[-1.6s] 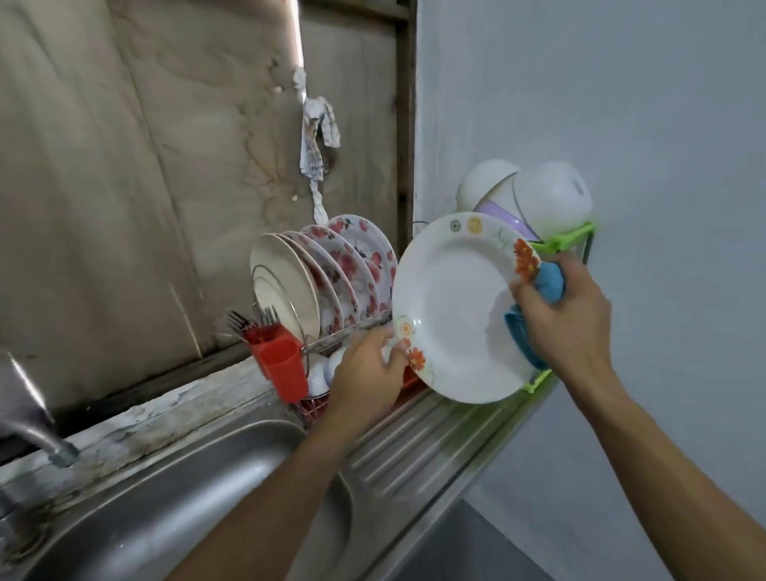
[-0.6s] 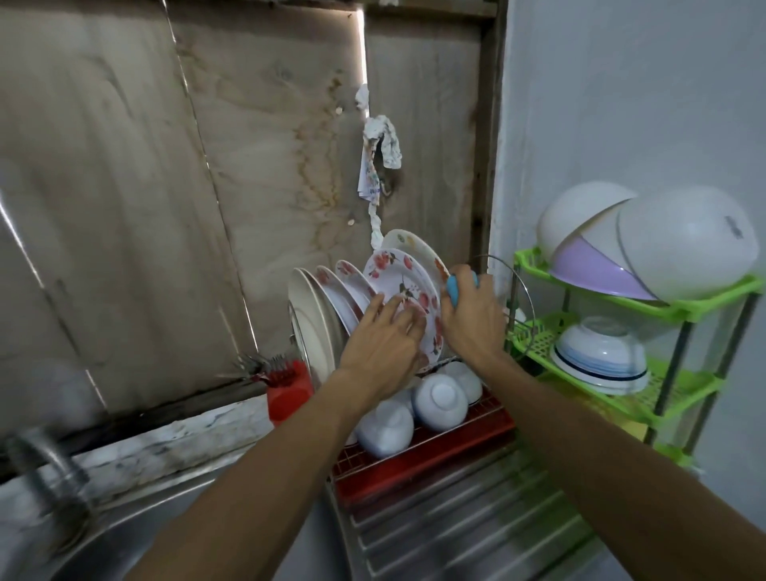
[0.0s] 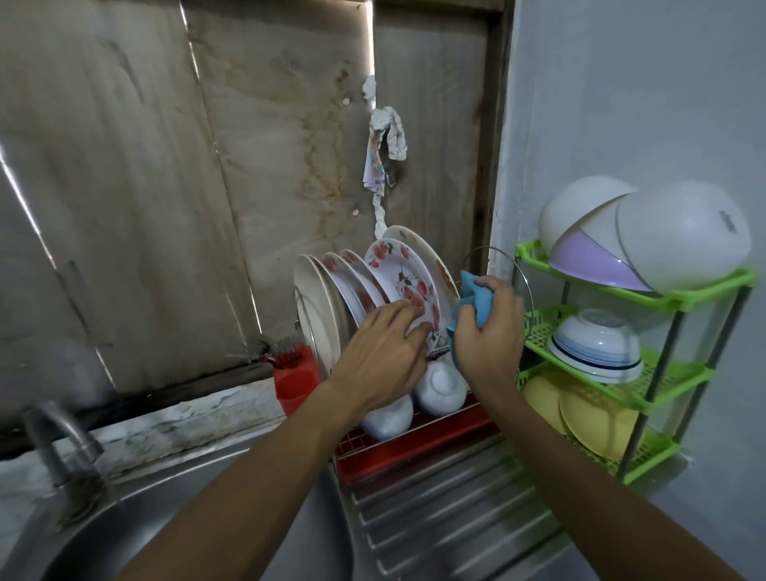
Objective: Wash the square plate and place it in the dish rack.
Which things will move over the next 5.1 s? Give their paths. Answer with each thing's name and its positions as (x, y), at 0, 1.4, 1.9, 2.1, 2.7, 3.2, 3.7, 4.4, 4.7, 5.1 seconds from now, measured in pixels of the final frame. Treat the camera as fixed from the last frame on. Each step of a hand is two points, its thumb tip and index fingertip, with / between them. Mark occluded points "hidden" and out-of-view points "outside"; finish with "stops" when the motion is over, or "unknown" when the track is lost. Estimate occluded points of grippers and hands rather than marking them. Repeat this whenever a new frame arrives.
blue cloth: (475, 302) outside outside outside outside outside (107, 564) (166, 571) (212, 550) (91, 550)
left hand: (420, 353)/(418, 329) outside outside outside outside outside outside outside/(79, 551) (2, 565)/(57, 567) (41, 530)/(96, 546)
right hand: (469, 307)/(476, 284) outside outside outside outside outside outside/(121, 501) (129, 551)/(148, 558) (160, 576)/(227, 520) (60, 557)/(105, 490)

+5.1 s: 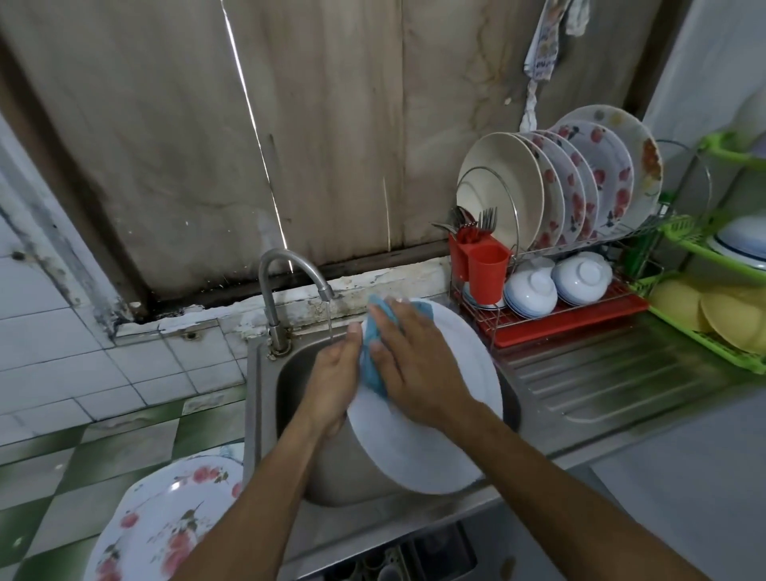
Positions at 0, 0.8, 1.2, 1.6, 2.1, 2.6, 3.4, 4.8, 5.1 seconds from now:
round white plate with pink roses: (425, 397) (415, 375) (412, 371) (471, 391) (452, 393) (459, 367) (673, 314) (660, 140) (674, 150)
blue cloth: (385, 341) (468, 322) (485, 374) (452, 346) (500, 382) (468, 410) outside (700, 158) (752, 156)
left hand: (355, 322)/(384, 341) (331, 312)/(362, 334) (347, 333)/(378, 364) (404, 344)/(420, 347) (385, 341)/(410, 349) (393, 320)/(418, 335) (594, 319)/(577, 330) (648, 210)/(658, 177) (653, 202)/(655, 180)
right hand: (377, 339)/(376, 307) (466, 287)/(460, 308) (485, 321)/(473, 366) (443, 340)/(450, 317) (498, 377)/(510, 351) (456, 419)/(450, 380) outside (687, 156)/(697, 153) (735, 150)/(749, 148)

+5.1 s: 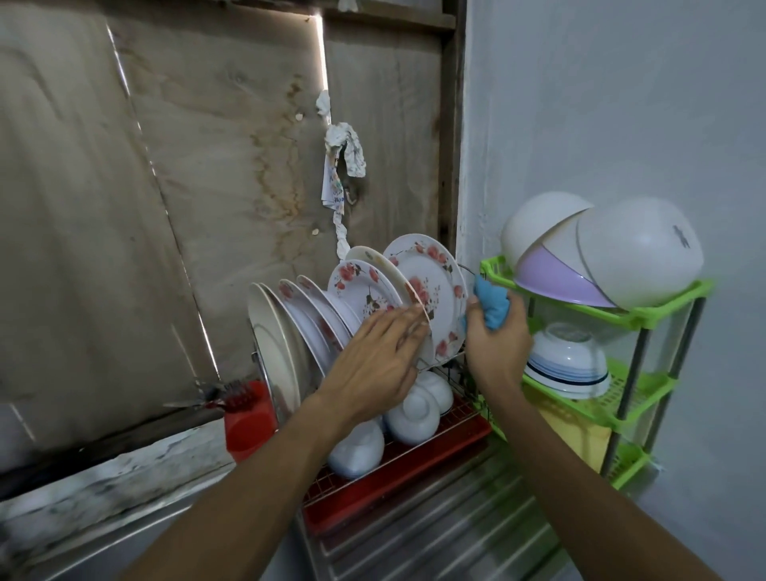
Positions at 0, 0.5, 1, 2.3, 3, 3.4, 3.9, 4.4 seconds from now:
blue cloth: (492, 302) (308, 453) outside outside outside outside outside outside
left hand: (411, 358)/(417, 328) (266, 495)/(277, 476) outside outside outside outside outside outside
right hand: (475, 298)/(490, 292) (289, 448)/(301, 430) outside outside outside outside outside outside

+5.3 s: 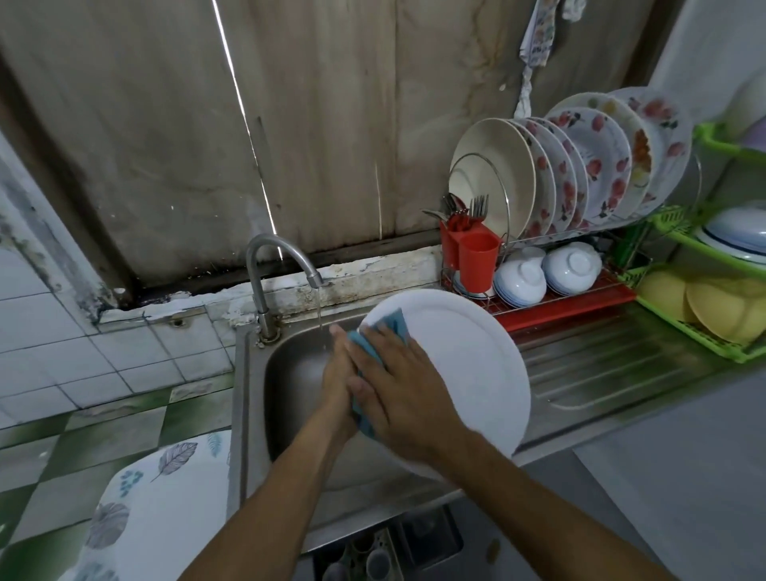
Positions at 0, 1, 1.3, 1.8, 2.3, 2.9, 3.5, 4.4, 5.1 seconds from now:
round white plate with pink roses: (440, 381) (506, 348) (628, 329) outside (744, 88) (676, 119) (750, 107) hidden hidden
square plate with leaf pattern: (162, 515) (162, 515) (162, 515) (162, 515) (162, 515) (162, 515) (162, 515) (162, 515) (192, 525)
blue cloth: (377, 353) (547, 347) (703, 319) outside outside (702, 144) (676, 162) (167, 478) (179, 475)
left hand: (336, 324)/(384, 344) (475, 300)/(493, 318) (590, 308)/(591, 295) (708, 214)/(698, 199) (698, 176)/(692, 154) (664, 187)/(655, 160) (654, 214)/(635, 209) (91, 548)/(99, 566) (105, 574)/outside
right hand: (353, 375)/(351, 337) (539, 357)/(536, 319) (686, 319)/(685, 281) outside outside (697, 138)/(692, 123) (674, 174)/(675, 140) (168, 458)/(149, 449) (170, 453)/(169, 450)

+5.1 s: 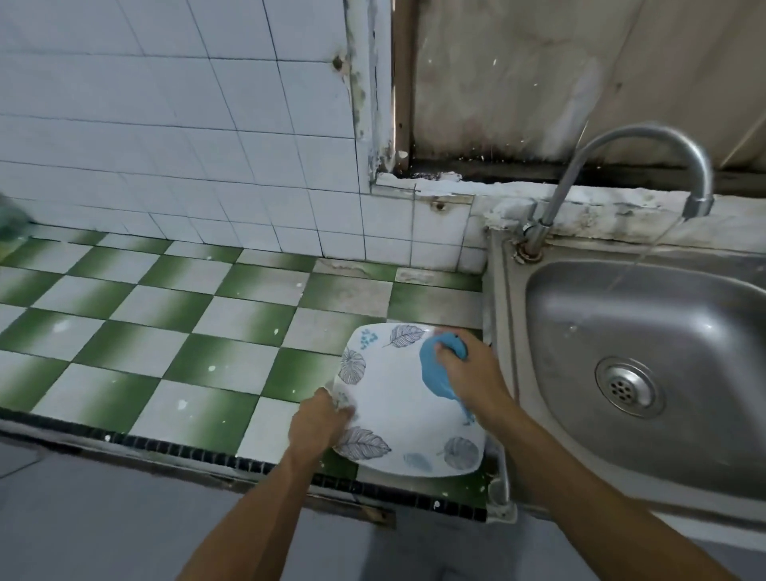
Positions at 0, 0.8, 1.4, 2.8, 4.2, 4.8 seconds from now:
square plate with leaf pattern: (407, 399) (380, 293) (644, 329) (641, 352) (657, 337) (719, 431)
blue cloth: (443, 365) (488, 327) (586, 271) (570, 369) outside (677, 294)
left hand: (351, 407)/(329, 408) (324, 249)/(316, 251) (544, 232)/(577, 259) (535, 276)/(569, 295) (540, 279)/(552, 305) (617, 296)/(653, 337)
right hand: (440, 341)/(435, 337) (510, 290)/(497, 287) (561, 280)/(581, 228) (581, 384)/(560, 311) outside (695, 270)/(683, 237)

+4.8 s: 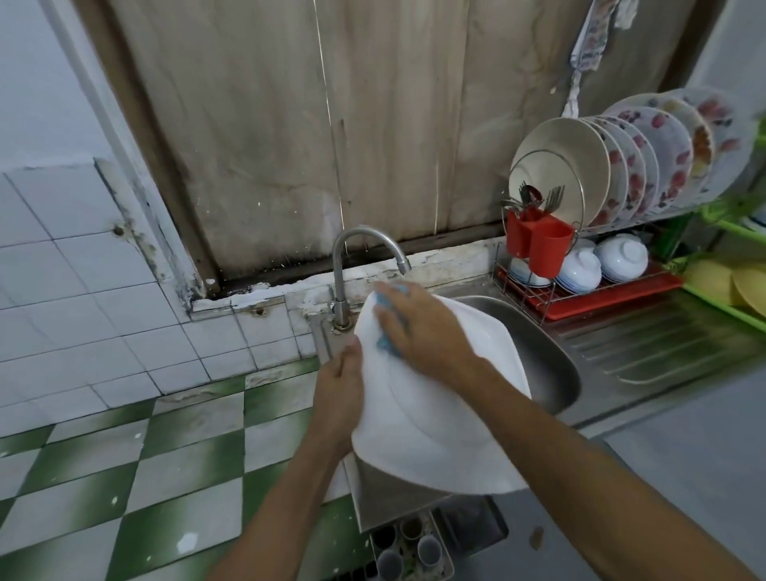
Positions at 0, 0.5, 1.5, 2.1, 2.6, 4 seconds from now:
square plate with leaf pattern: (440, 393) (429, 382) (443, 353) (447, 373) (488, 368) outside
blue cloth: (389, 321) (374, 352) (527, 349) (500, 414) (425, 383) outside
left hand: (353, 336)/(382, 352) (344, 338)/(367, 347) (379, 347)/(393, 345) (380, 336)/(405, 343) (399, 327)/(435, 340) (760, 278)/(737, 255)
right hand: (383, 305)/(382, 287) (341, 379)/(335, 337) (514, 310)/(503, 326) (498, 410)/(487, 371) (412, 379)/(404, 336) outside

